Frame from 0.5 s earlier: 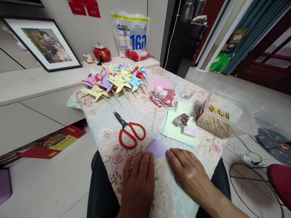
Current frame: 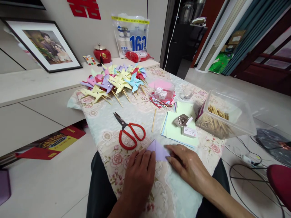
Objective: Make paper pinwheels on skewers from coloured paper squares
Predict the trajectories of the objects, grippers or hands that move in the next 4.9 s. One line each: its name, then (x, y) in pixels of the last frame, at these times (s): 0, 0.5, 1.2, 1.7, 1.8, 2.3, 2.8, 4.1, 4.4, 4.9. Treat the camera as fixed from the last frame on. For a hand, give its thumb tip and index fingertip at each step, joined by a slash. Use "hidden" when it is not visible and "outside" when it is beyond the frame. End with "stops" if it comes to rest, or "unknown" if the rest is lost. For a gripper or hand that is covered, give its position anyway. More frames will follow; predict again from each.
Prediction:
purple paper square: (158, 151) (160, 151) (165, 173) (156, 165) (157, 164) (157, 166) (159, 167) (157, 156) stops
left hand: (149, 161)/(155, 153) (150, 158)/(155, 150) (155, 164)/(161, 161) (156, 168)/(158, 159) (152, 165)/(157, 159) (154, 167)/(158, 160) (156, 168)/(158, 161) (154, 177)/(158, 163) (157, 180)/(159, 164) (155, 179)/(159, 164)
right hand: (171, 156)/(165, 147) (168, 153)/(165, 146) (164, 164)/(160, 156) (163, 156)/(164, 162) (163, 157)/(163, 161) (163, 157)/(165, 162) (163, 155)/(167, 161) (163, 177)/(157, 164) (165, 172)/(160, 161) (163, 176)/(159, 161)

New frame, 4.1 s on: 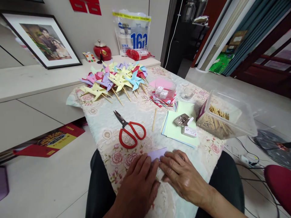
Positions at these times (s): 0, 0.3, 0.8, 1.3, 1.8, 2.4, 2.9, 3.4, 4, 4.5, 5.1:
purple paper square: (157, 155) (157, 156) (157, 156) (157, 157) (157, 157) (157, 157) (156, 157) (156, 157) (154, 155) (148, 156) (135, 157)
left hand: (154, 176)/(158, 162) (158, 179)/(159, 163) (155, 178)/(159, 164) (149, 175)/(152, 160) (149, 175)/(152, 159) (151, 177)/(157, 163) (149, 175)/(150, 159) (149, 175)/(152, 159) (148, 171)/(151, 156) (144, 165)/(135, 145) (132, 155)/(129, 154)
right hand: (163, 176)/(157, 163) (165, 171)/(160, 161) (163, 175)/(159, 160) (165, 170)/(162, 157) (165, 169)/(163, 157) (164, 178)/(158, 165) (166, 171)/(163, 158) (166, 165)/(160, 156) (160, 166)/(154, 162) (162, 152)/(154, 155) (134, 137)/(132, 130)

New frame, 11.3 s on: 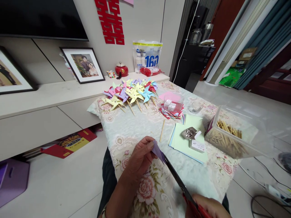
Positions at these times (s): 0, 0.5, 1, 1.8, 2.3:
purple paper square: (158, 151) (160, 153) (161, 149) (161, 152) (163, 159)
red-handled scissors: hidden hidden hidden (181, 134) (173, 135)
left hand: (155, 144)/(154, 143) (156, 144)/(157, 146) (157, 143)/(156, 142) (153, 138)/(163, 140) (167, 153)/(168, 140)

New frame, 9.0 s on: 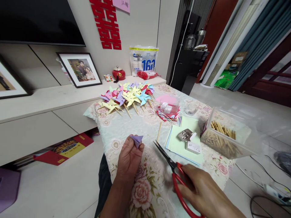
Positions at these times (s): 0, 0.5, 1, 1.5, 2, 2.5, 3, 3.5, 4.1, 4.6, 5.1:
purple paper square: (137, 140) (131, 157) (154, 137) (157, 137) (157, 135) (156, 135) (155, 134) (156, 132) (151, 130) (150, 132) (153, 135)
red-handled scissors: (176, 168) (145, 143) stops
left hand: (134, 138)/(131, 137) (130, 144)/(130, 149) (152, 135)/(149, 131) (156, 135)/(153, 132) (150, 132)/(157, 135) (151, 134)/(155, 136) (151, 133)/(157, 136) (160, 139)/(156, 133) (155, 136)/(151, 135) stops
right hand: (177, 182)/(181, 185) (147, 153)/(149, 150) (168, 129)/(161, 127) (165, 132)/(162, 128) (164, 136)/(162, 129) (165, 138)/(161, 132) (162, 136)/(160, 136) (162, 134)/(164, 134) (159, 136)/(161, 138) (156, 142)/(155, 141) (161, 136)/(160, 130)

